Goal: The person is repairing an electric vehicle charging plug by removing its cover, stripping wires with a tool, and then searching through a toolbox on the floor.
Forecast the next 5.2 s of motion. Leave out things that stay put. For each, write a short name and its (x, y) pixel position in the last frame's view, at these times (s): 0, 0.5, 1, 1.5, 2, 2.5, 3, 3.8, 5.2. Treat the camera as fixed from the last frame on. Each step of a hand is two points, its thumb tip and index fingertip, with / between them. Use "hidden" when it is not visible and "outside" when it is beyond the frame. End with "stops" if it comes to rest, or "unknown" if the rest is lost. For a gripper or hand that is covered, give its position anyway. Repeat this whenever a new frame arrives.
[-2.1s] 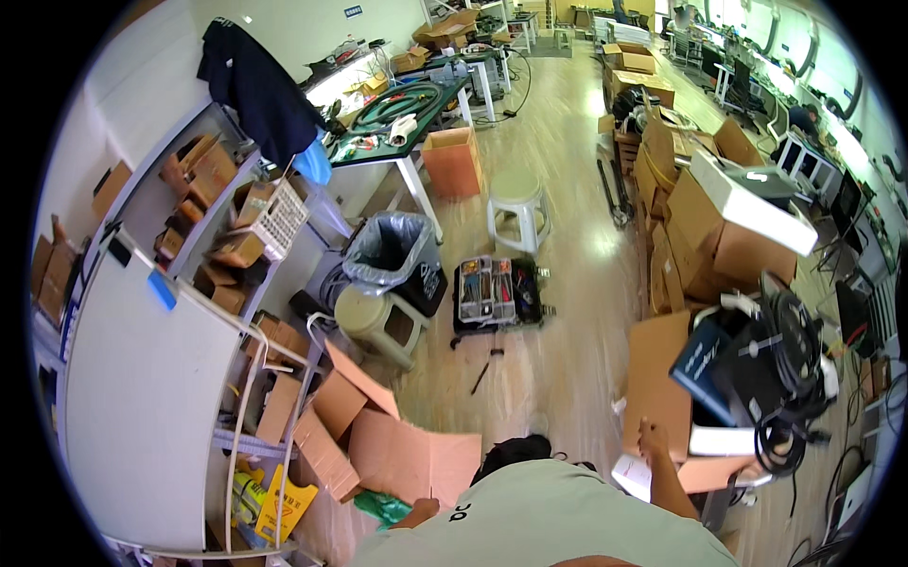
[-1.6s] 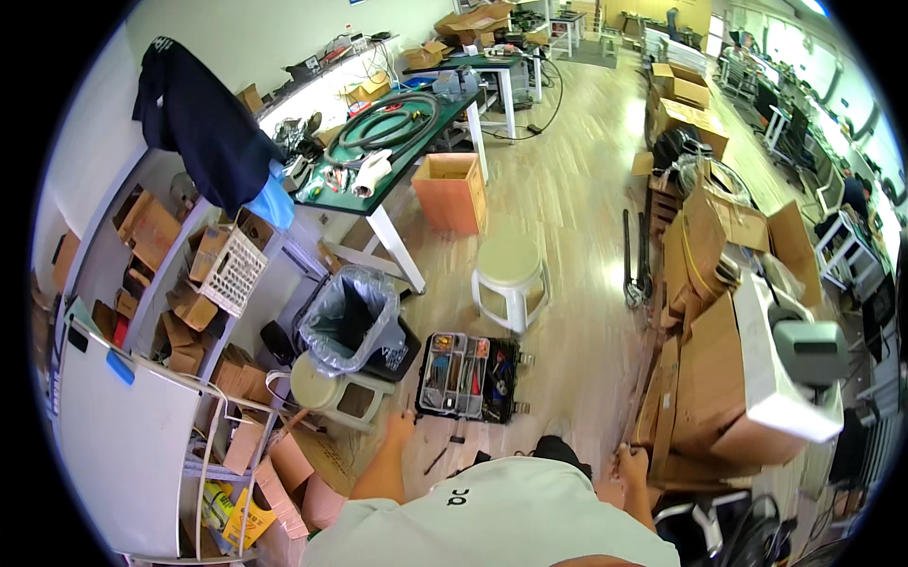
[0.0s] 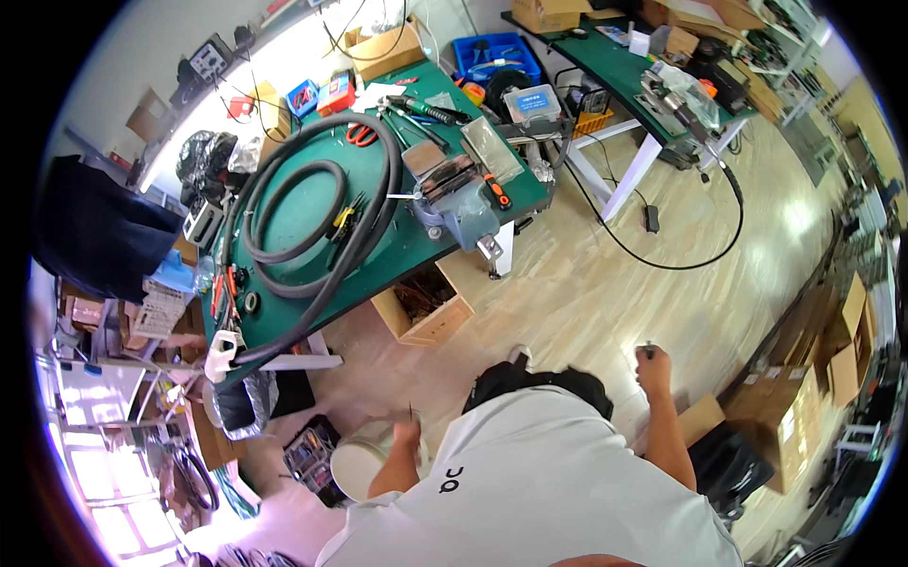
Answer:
short metal screwdriver bit: (410, 411) (469, 424) (508, 398) hidden hidden hidden hidden (403, 502) (245, 503)
black screwdriver handle: (648, 352) (595, 204) (555, 168) (404, 122) (411, 115) (421, 106) (435, 94) (472, 304) (294, 434)
long metal screwdriver shaft: hidden hidden hidden hidden hidden (386, 136) (414, 128) (434, 389) (263, 480)
left hand: (420, 429)/(417, 427) (482, 421)/(485, 429) (527, 395)/(528, 401) (573, 407)/(579, 410) (613, 387)/(620, 389) (600, 377)/(608, 379) (466, 270)/(459, 278) (422, 459)/(421, 453) (254, 501)/(239, 486)
right hand: (645, 348)/(645, 357) (591, 207)/(600, 212) (551, 172)/(559, 173) (411, 122)/(413, 123) (403, 137)/(401, 142) (393, 134)/(399, 137) (425, 86)/(422, 92) (439, 301)/(452, 315) (301, 455)/(300, 457)

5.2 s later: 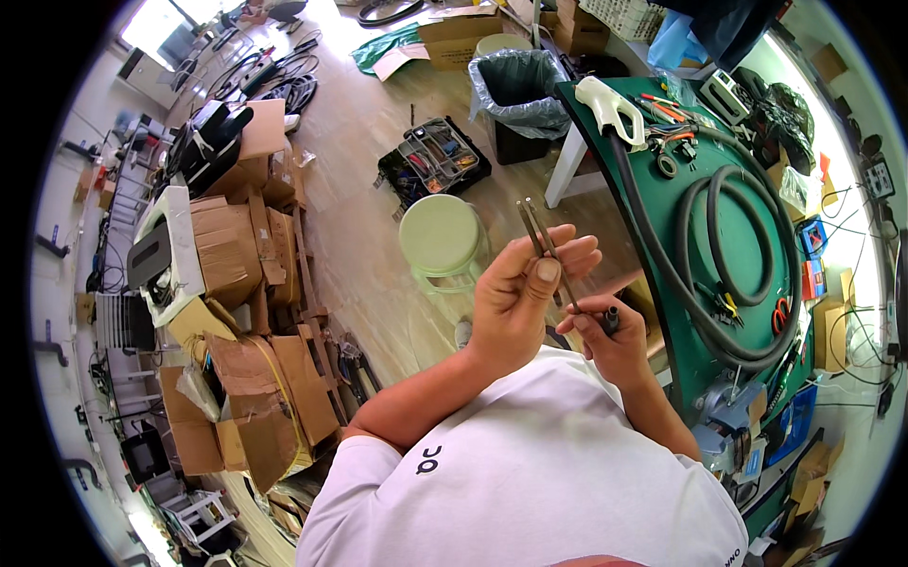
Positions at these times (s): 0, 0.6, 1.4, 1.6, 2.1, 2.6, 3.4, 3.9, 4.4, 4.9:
short metal screwdriver bit: (531, 231) (531, 193) (595, 161) (594, 159) (594, 159) (594, 158) (593, 158) (589, 158) (590, 156) (569, 169)
black screwdriver handle: (610, 320) (588, 299) (632, 208) (632, 207) (631, 207) (633, 205) (622, 204) (621, 203) (629, 217) (612, 233)
long metal screwdriver shaft: (553, 257) (550, 228) (612, 179) (613, 179) (613, 179) (614, 177) (610, 176) (609, 177) (611, 192) (594, 203)
left hand: (546, 266)/(563, 231) (548, 208)/(557, 204) (612, 168)/(610, 174) (613, 167)/(610, 173) (612, 167)/(609, 173) (613, 167)/(609, 172) (608, 168)/(609, 172) (611, 167)/(605, 173) (601, 164)/(606, 170) (584, 173)/(580, 178)
right hand: (578, 317)/(572, 308) (567, 286)/(558, 290) (623, 200)/(618, 207) (622, 200)/(617, 207) (621, 201)/(616, 207) (623, 198)/(617, 204) (618, 203)/(625, 208) (615, 203)/(626, 205) (620, 212)/(619, 217) (601, 229)/(602, 237)

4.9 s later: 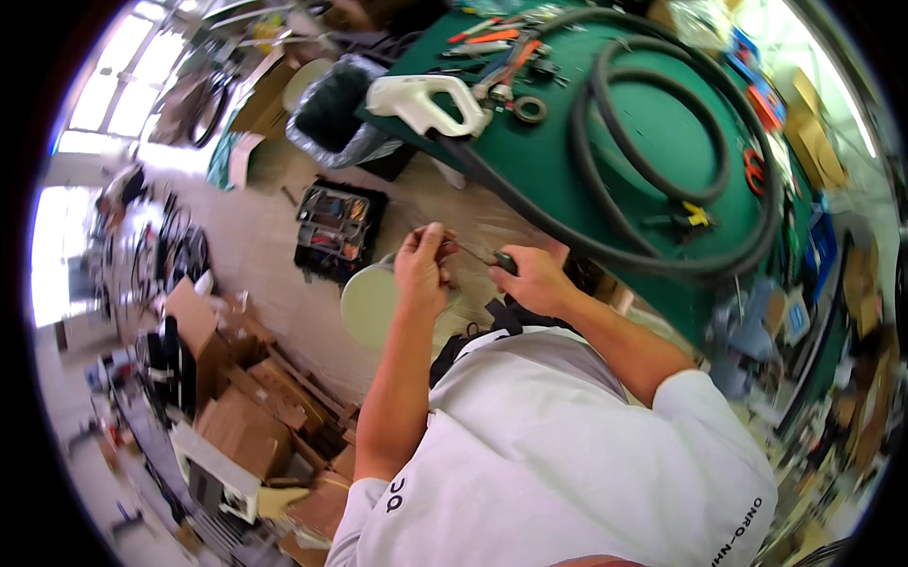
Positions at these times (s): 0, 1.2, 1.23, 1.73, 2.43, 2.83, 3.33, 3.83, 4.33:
short metal screwdriver bit: (414, 237) (532, 353) (547, 354) (612, 358) (523, 425) (423, 451) (335, 467) (243, 432) (189, 403)
black screwdriver handle: (506, 264) (627, 417) (640, 412) (678, 406) (643, 409) (539, 439) (367, 477) (235, 409) (258, 310)
long metal screwdriver shaft: (465, 249) (588, 390) (600, 389) (650, 388) (595, 419) (482, 443) (336, 484) (242, 428) (243, 321)
left hand: (432, 228)/(433, 232) (545, 356)/(543, 361) (558, 356)/(557, 360) (620, 360)/(620, 352) (543, 422)/(544, 414) (427, 453)/(438, 437) (337, 474)/(349, 459) (245, 429)/(254, 424) (192, 389)/(201, 380)
right hand: (491, 274)/(500, 275) (622, 425)/(624, 417) (632, 424)/(633, 415) (676, 415)/(670, 409) (635, 422)/(635, 417) (526, 450)/(532, 449) (366, 487)/(376, 479) (232, 420)/(239, 418) (250, 309)/(253, 311)

